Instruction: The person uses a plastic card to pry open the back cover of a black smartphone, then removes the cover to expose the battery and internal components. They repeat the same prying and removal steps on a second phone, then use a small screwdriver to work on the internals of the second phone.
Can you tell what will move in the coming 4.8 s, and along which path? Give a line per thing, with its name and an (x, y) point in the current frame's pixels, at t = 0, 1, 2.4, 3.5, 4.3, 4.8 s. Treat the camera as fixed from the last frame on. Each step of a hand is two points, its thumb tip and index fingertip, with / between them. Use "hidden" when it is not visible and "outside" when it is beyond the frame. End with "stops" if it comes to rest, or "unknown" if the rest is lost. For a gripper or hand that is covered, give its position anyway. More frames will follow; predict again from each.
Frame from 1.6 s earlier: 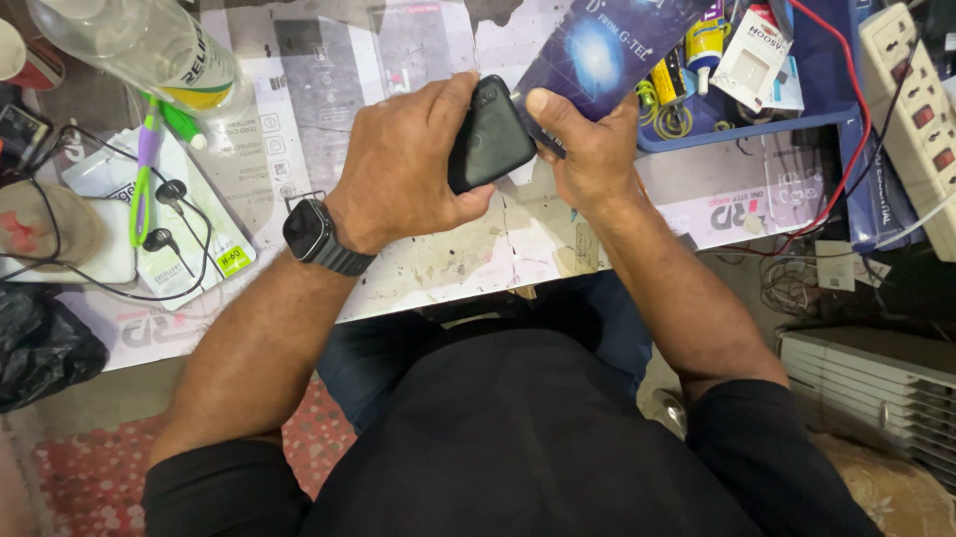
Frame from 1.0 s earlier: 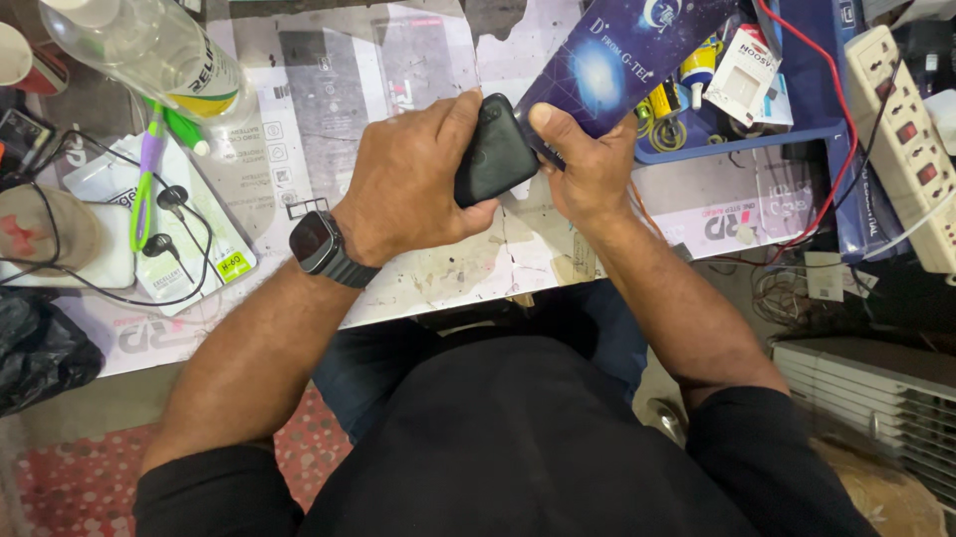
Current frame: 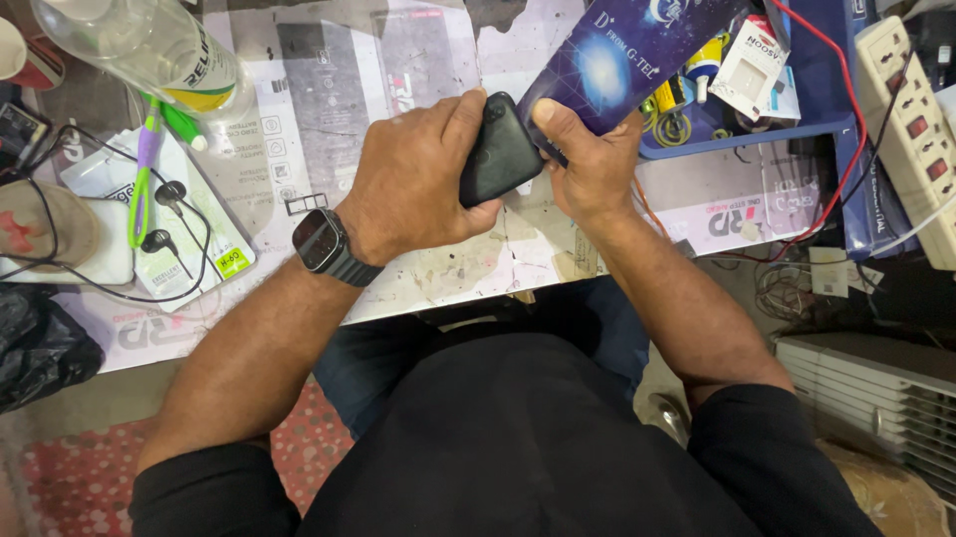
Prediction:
black smartphone: (466, 161) (468, 162) (477, 183) (451, 145) (454, 151) (455, 154)
black phone back cover: (466, 160) (468, 161) (477, 181) (446, 138) stops
blue printed plastic card: (623, 57) (620, 55) (685, 51) (491, 38) stops
left hand: (492, 203)/(480, 90) (491, 206)/(477, 95) (505, 222)/(499, 115) (476, 160)/(468, 72) (475, 155)/(472, 74) (478, 146)/(467, 112)
right hand: (543, 108)/(552, 105) (540, 106)/(556, 98) (599, 71)/(623, 49) (506, 129)/(503, 55) (511, 117)/(500, 57) (514, 113)/(506, 71)

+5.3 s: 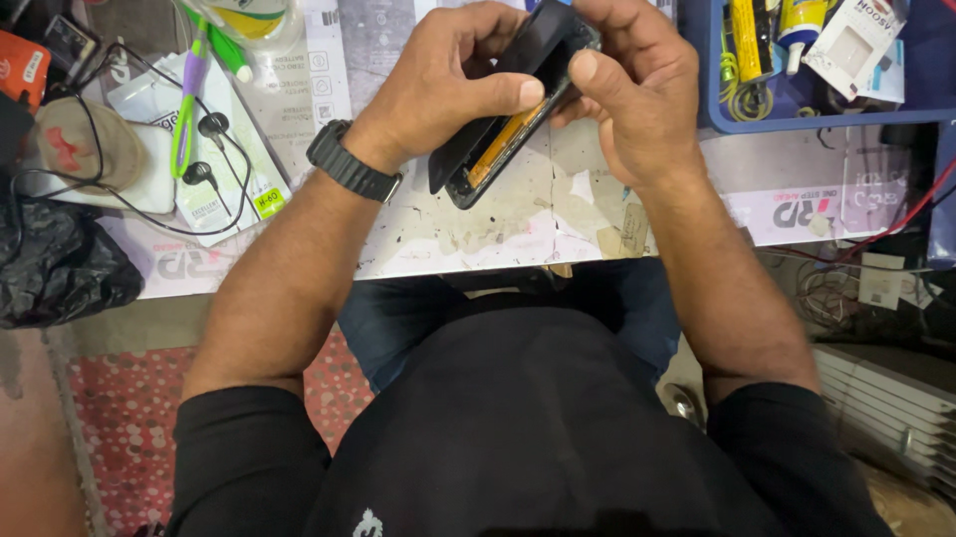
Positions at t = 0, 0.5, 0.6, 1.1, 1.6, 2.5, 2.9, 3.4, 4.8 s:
black smartphone: (514, 109) (518, 111) (517, 110) (515, 112) (519, 110) (525, 117) (532, 118) (537, 117) (532, 78)
black phone back cover: (497, 90) (494, 94) (494, 93) (489, 94) (491, 92) (499, 99) (504, 98) (510, 96) (529, 73)
left hand: (535, 95)/(540, 56) (528, 87)/(544, 47) (528, 87)/(543, 52) (519, 83)/(546, 46) (518, 91)/(548, 37) (524, 88)/(566, 46) (519, 106)/(567, 36) (519, 117)/(566, 30) (548, 120)/outside
right hand: (584, 61)/(577, 5) (581, 57)/(578, 12) (580, 58)/(578, 13) (581, 58)/(579, 14) (577, 67)/(578, 16) (581, 75)/(585, 14) (586, 90)/(596, 19) (583, 104)/(603, 29) (593, 55)/(580, 38)

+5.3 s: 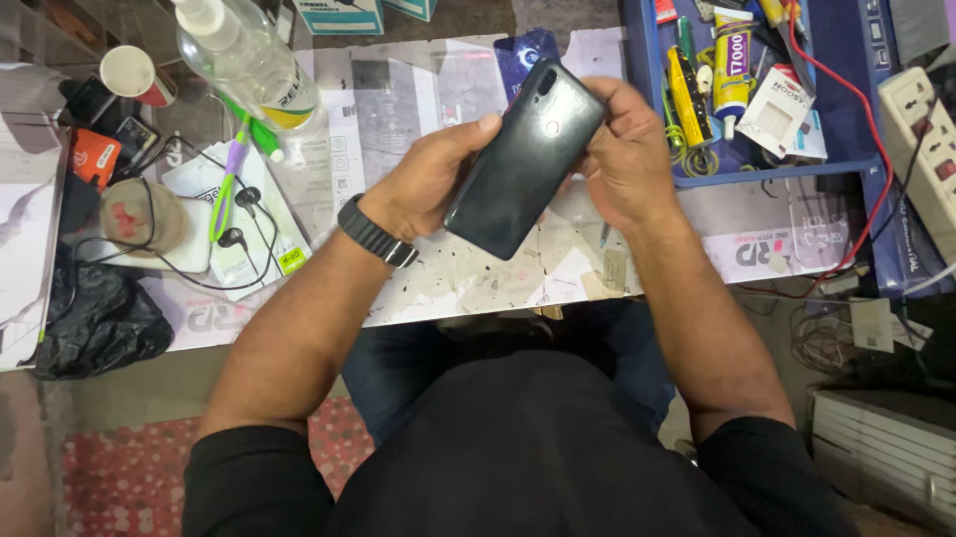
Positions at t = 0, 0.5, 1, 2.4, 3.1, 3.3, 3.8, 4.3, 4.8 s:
black smartphone: (526, 161) (495, 93) (501, 93) (508, 112) (504, 114) (505, 114) (510, 120) (508, 137) (502, 144)
black phone back cover: (526, 158) (500, 93) (507, 94) (515, 113) (511, 114) (512, 114) (518, 121) (521, 136) (517, 142)
left hand: (487, 121)/(540, 152) (479, 104)/(484, 60) (506, 158)/(485, 51) (518, 169)/(505, 51) (512, 169)/(510, 67) (513, 168)/(512, 71) (516, 174)/(510, 64) (507, 193)/(489, 38) (498, 193)/(491, 52)
right hand: (579, 122)/(573, 90) (534, 174)/(549, 86) (513, 195)/(526, 103) (521, 201)/(524, 98) (526, 200)/(521, 99) (528, 200)/(523, 98) (506, 188)/(534, 84) (523, 203)/(525, 84) (519, 204)/(522, 91)

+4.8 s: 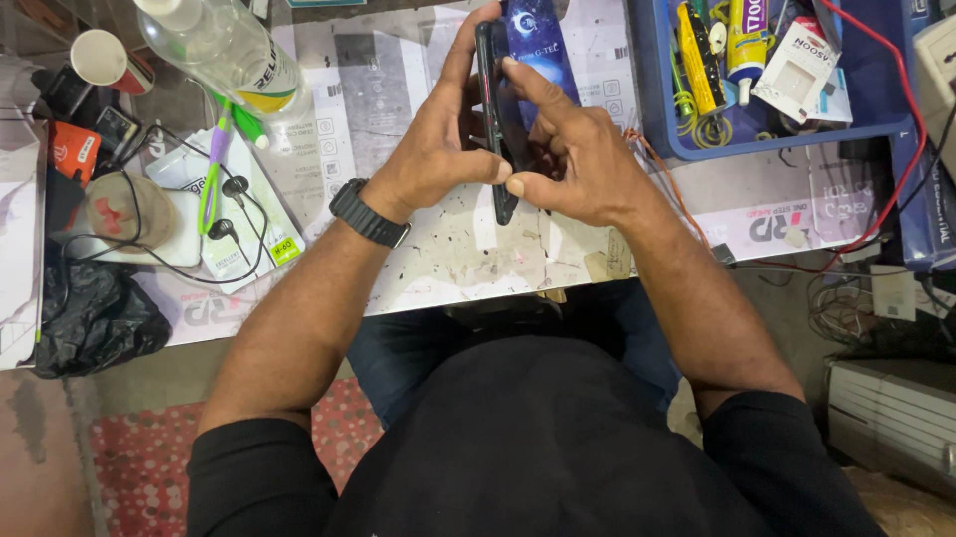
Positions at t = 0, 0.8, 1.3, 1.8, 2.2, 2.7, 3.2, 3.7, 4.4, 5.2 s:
black smartphone: (496, 121) (496, 124) (495, 125) (497, 125) (501, 124) (508, 141) stops
black phone back cover: (512, 118) (513, 121) (515, 122) (514, 122) (511, 123) (526, 140) stops
left hand: (494, 174)/(480, 19) (497, 175)/(486, 18) (495, 175)/(484, 18) (504, 177)/(485, 18) (516, 146)/(481, 11) (519, 172)/(503, 28) (517, 165)/(503, 34) (507, 166)/(509, 30) (500, 163)/(505, 36) (506, 159)/(514, 29)

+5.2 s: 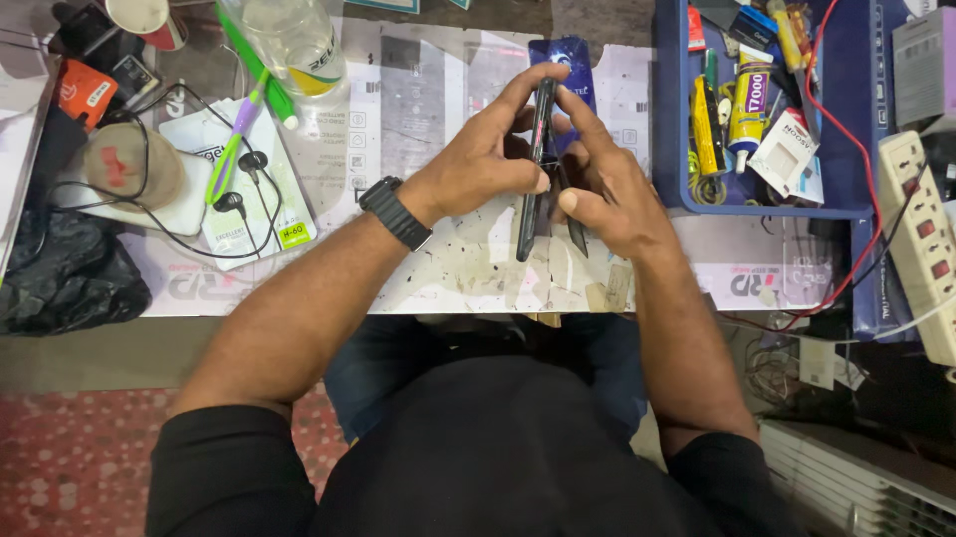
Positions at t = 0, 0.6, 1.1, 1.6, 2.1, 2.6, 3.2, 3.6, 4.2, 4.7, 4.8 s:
black phone back cover: (562, 169) (558, 161) (558, 165) (556, 166) (556, 168) (560, 170) (566, 165) (560, 160) (565, 159) (573, 156) (577, 155)
left hand: (537, 182)/(567, 67) (535, 175)/(560, 59) (532, 175)/(548, 56) (526, 163)/(540, 64) (526, 157)/(539, 68) (528, 165)/(546, 75) (531, 162)/(552, 77) (521, 147)/(539, 71) (512, 138)/(535, 78) (517, 137)/(542, 72) (521, 141)/(541, 69)
right hand: (563, 195)/(564, 93) (538, 200)/(580, 86) (535, 200)/(571, 86) (532, 202)/(566, 89) (537, 202)/(562, 90) (537, 199)/(565, 88) (550, 195)/(568, 69) (539, 185)/(555, 63) (545, 172)/(553, 76) (545, 160)/(554, 68) (548, 158)/(557, 61)

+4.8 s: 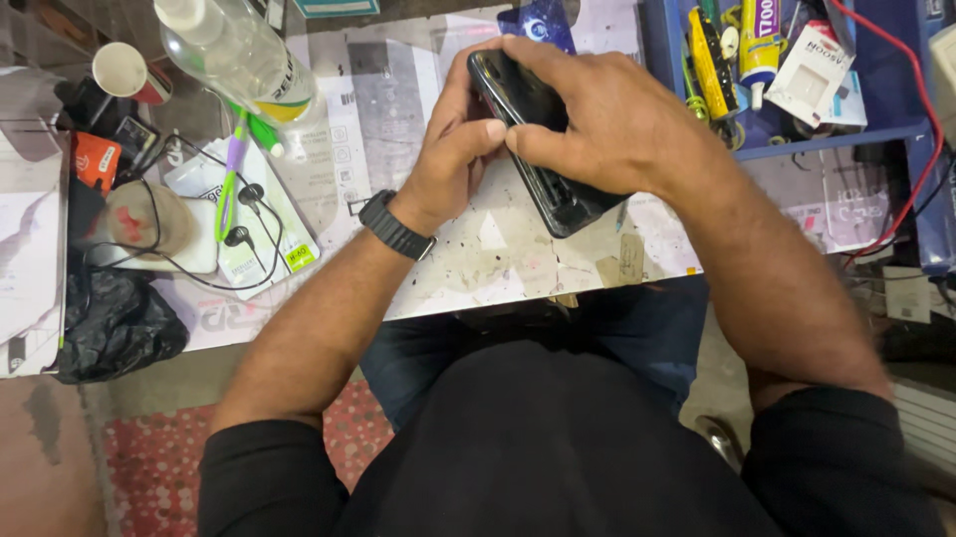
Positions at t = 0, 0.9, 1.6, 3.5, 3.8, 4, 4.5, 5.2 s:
black smartphone: (530, 145) (528, 159) (532, 162) (537, 244) (544, 245) (550, 232) (542, 200) (542, 200)
black phone back cover: (553, 131) (553, 150) (573, 145) hidden hidden hidden hidden (525, 90)
left hand: (491, 128)/(505, 45) (520, 155)/(516, 44) (518, 156)/(523, 42) unknown
right hand: (522, 141)/(514, 35) (532, 173)/(526, 31) (567, 170)/(533, 36) (526, 334)/(539, 295) (554, 316)/(539, 302) (567, 298)/(557, 288) (578, 280)/(582, 258) (532, 154)/(538, 113)

